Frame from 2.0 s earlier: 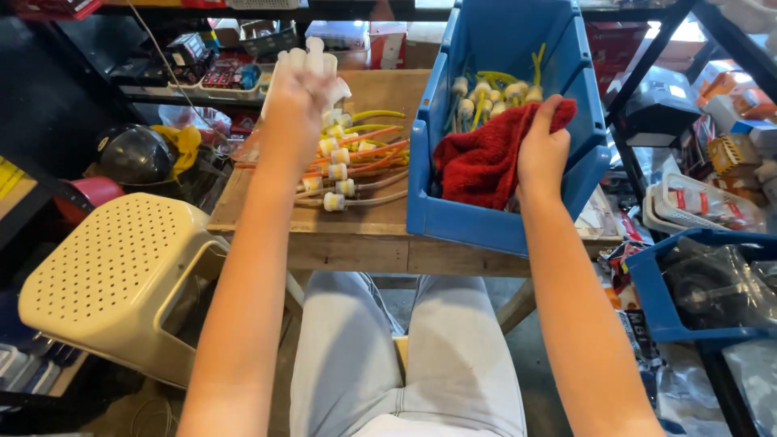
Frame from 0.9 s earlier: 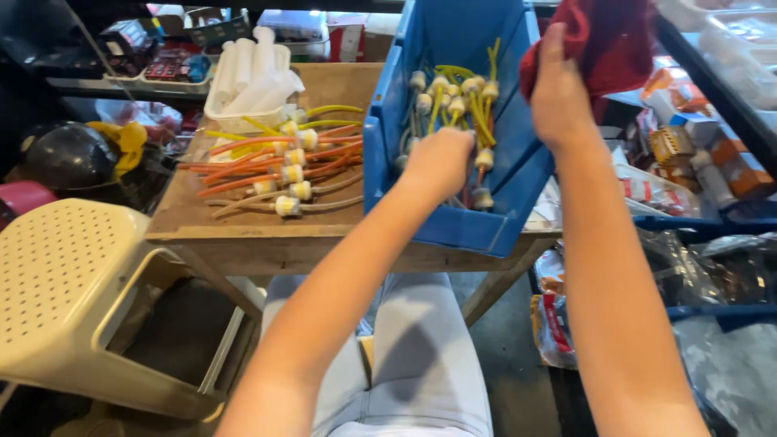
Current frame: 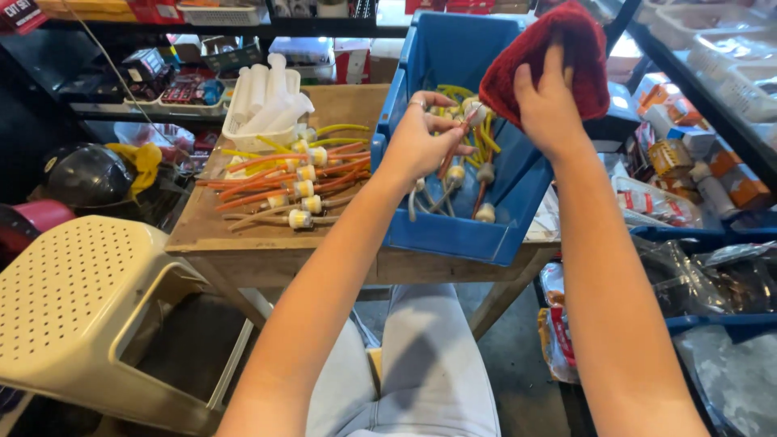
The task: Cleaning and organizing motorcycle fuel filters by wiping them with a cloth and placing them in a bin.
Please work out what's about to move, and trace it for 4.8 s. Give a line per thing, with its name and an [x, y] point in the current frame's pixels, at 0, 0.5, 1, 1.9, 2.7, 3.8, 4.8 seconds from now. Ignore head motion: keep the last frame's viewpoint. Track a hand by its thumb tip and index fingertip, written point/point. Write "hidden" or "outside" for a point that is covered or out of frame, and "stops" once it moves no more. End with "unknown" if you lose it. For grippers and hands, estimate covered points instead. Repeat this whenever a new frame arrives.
red cloth: [546, 63] [546, 56] [433, 133] [424, 144] [432, 143] [428, 156] [432, 161]
fuel filter with orange hoses: [474, 113] [404, 47] [436, 54] [463, 88] [388, 82] [400, 94] [386, 88]
left hand: [459, 131]/[447, 104] [429, 108]/[432, 71] [413, 138]/[420, 66] [434, 87]/[426, 71] [394, 63]/[406, 87] [399, 80]/[407, 101] [393, 90]/[379, 59]
right hand: [521, 72]/[554, 30] [518, 70]/[561, 23] [417, 99]/[432, 70] [433, 109]/[431, 123] [474, 95]/[448, 113] [443, 125]/[431, 132] [481, 116]/[438, 121]

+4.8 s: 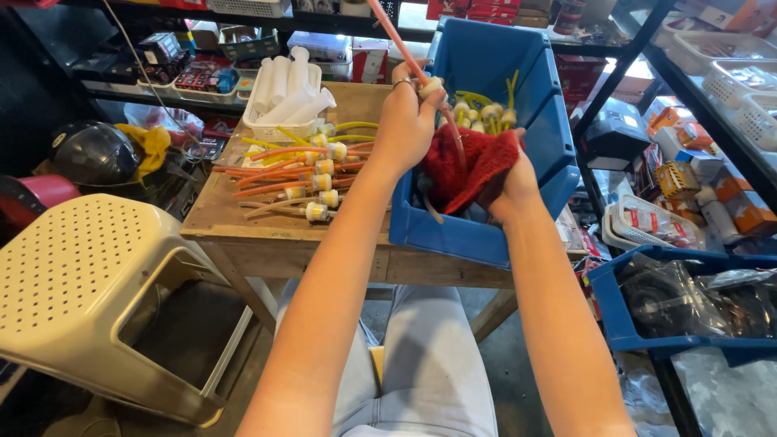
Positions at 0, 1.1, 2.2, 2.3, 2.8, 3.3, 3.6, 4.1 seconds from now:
fuel filter with orange hoses: [432, 90] [416, 81] [443, 96] [444, 93] [436, 89] [429, 86] stops
left hand: [439, 92]/[428, 61] [424, 86]/[416, 51] [456, 129]/[459, 63] [456, 127]/[456, 63] [447, 116]/[443, 59] [445, 113]/[437, 58] [444, 107]/[431, 59] [447, 112]/[431, 62]
right hand: [524, 124]/[477, 127] [470, 155]/[463, 156] [465, 144]/[460, 146] [463, 145]/[461, 146] [521, 122]/[455, 126] [467, 152]/[472, 139] [484, 137]/[459, 135] [476, 149]/[465, 146]

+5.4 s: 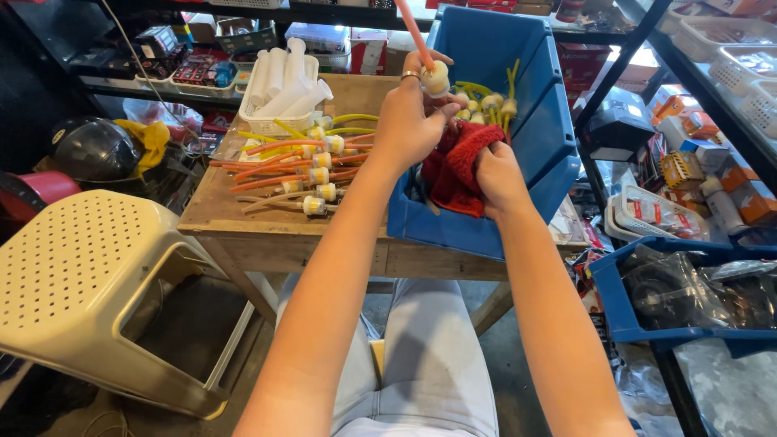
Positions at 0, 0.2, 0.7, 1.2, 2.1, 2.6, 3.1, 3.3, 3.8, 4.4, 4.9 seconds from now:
red cloth: [459, 166] [459, 167] [462, 164] [459, 166] [463, 167] [458, 164] [456, 173] [459, 175] [481, 163] [462, 145] [480, 150]
fuel filter with orange hoses: [435, 78] [435, 78] [424, 74] [433, 78] [417, 77] [425, 75] [397, 67] [400, 68] [436, 73] [457, 120] [469, 114]
left hand: [456, 106]/[446, 58] [456, 106]/[446, 58] [445, 101]/[435, 56] [456, 108]/[445, 59] [442, 97]/[433, 55] [448, 102]/[438, 55] [429, 87]/[402, 53] [432, 87]/[407, 54] [452, 99]/[435, 58] [451, 131]/[452, 63] [476, 131]/[462, 109]
right hand: [475, 141]/[458, 135] [473, 140]/[458, 135] [481, 144]/[469, 136] [470, 139]/[459, 137] [481, 137]/[471, 124] [449, 172]/[444, 160] [473, 169]/[460, 156] [483, 160]/[471, 151] [508, 141]/[495, 137] [465, 110]/[455, 104] [484, 104]/[485, 104]

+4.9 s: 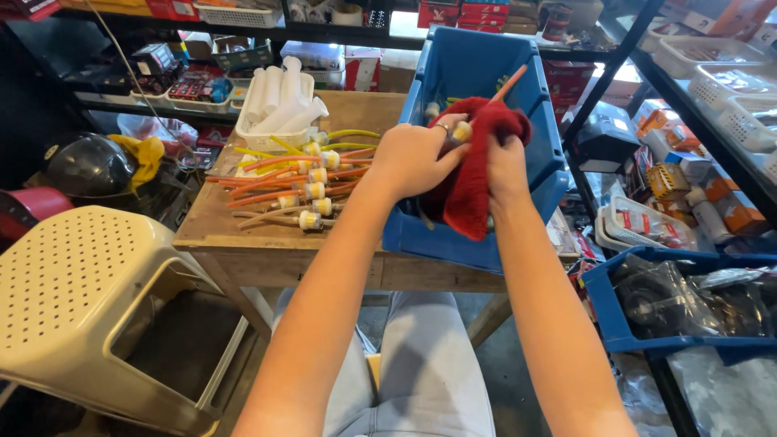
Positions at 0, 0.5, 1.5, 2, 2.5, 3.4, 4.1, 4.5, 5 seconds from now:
fuel filter with orange hoses: [461, 131] [454, 145] [458, 158] [449, 189] [440, 179] [438, 174] [437, 167] [438, 179] [433, 181]
left hand: [469, 148]/[455, 126] [464, 148]/[450, 123] [465, 162]/[461, 112] [458, 176]/[445, 144] [461, 163]/[452, 168] [456, 155]/[447, 160] [455, 143]/[445, 152] [456, 163]/[444, 157] [460, 174]/[444, 170]
right hand: [476, 121]/[477, 121] [463, 127]/[471, 126] [486, 123]/[473, 129] [492, 129]/[476, 144] [507, 119]/[493, 121] [504, 123]/[491, 129] [498, 126]/[495, 142] [467, 135]/[472, 132] [491, 127]/[481, 132]

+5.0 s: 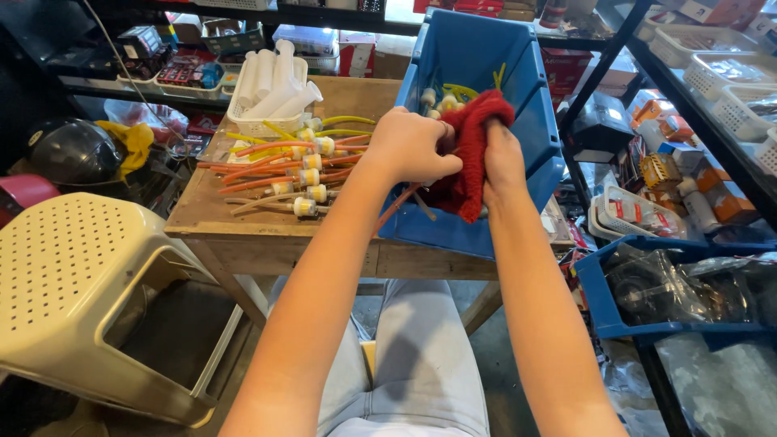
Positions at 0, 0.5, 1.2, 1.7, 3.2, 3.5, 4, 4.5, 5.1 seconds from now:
red cloth: [469, 153] [464, 166] [472, 164] [472, 162] [516, 120] [632, 78] [565, 113] [567, 116] [554, 91]
fuel filter with orange hoses: [431, 168] [420, 114] hidden hidden hidden hidden hidden hidden hidden
fuel filter with orange hoses: hidden hidden hidden hidden hidden [498, 168] [502, 152] [505, 141] [472, 75]
left hand: [459, 160]/[443, 156] [427, 92]/[441, 90] [346, 156]/[330, 126] [336, 147]/[323, 118] [359, 181]/[348, 145] [438, 165]/[447, 146] [478, 199]/[482, 189] [502, 147]/[497, 151] [450, 98]/[452, 73]
right hand: [490, 113]/[480, 118] [507, 135]/[494, 135] [517, 126]/[506, 121] [526, 126]/[511, 113] [612, 111]/[584, 41] [759, 84]/[714, 14] [613, 71]/[584, 70] [632, 76]/[589, 74] [628, 74]/[566, 74]

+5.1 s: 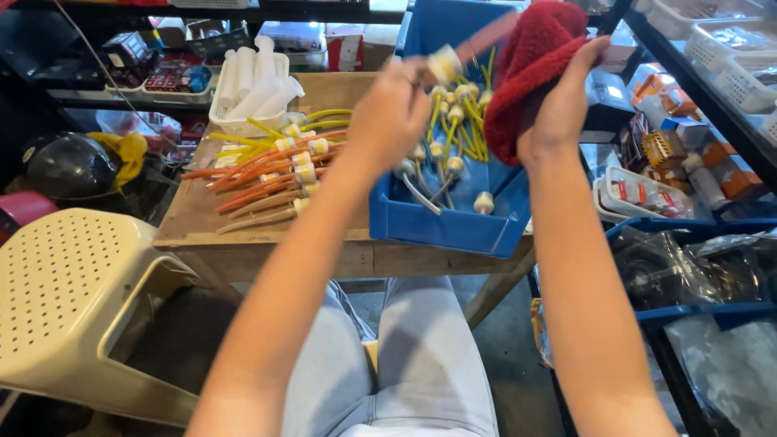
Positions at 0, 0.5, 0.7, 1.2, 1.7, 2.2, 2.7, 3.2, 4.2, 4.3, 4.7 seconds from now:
red cloth: [529, 75] [476, 99] [464, 113] [465, 134] [444, 140] [478, 132] [473, 157] [461, 155] [474, 137] [472, 141] [472, 143]
fuel filter with orange hoses: [444, 64] [450, 118] [439, 118] [418, 116] [394, 109] [396, 105] [388, 106] [409, 91] [422, 113] [423, 112] [428, 110]
left hand: [424, 90]/[425, 64] [455, 130]/[448, 99] [449, 127]/[431, 109] [426, 122]/[423, 97] [413, 118]/[399, 91] [405, 114]/[397, 85] [401, 117]/[394, 85] [408, 100]/[407, 81] [405, 116]/[425, 95] [416, 125]/[427, 106] [430, 124]/[427, 97]
right hand: [604, 53]/[542, 57] [477, 93]/[495, 78] [485, 83]/[480, 85] [511, 95]/[490, 96] [491, 82]/[448, 94] [483, 82]/[488, 72] [485, 111]/[492, 115] [515, 38]/[460, 76] [447, 134]/[451, 111] [448, 127]/[447, 112] [448, 98]/[472, 120]

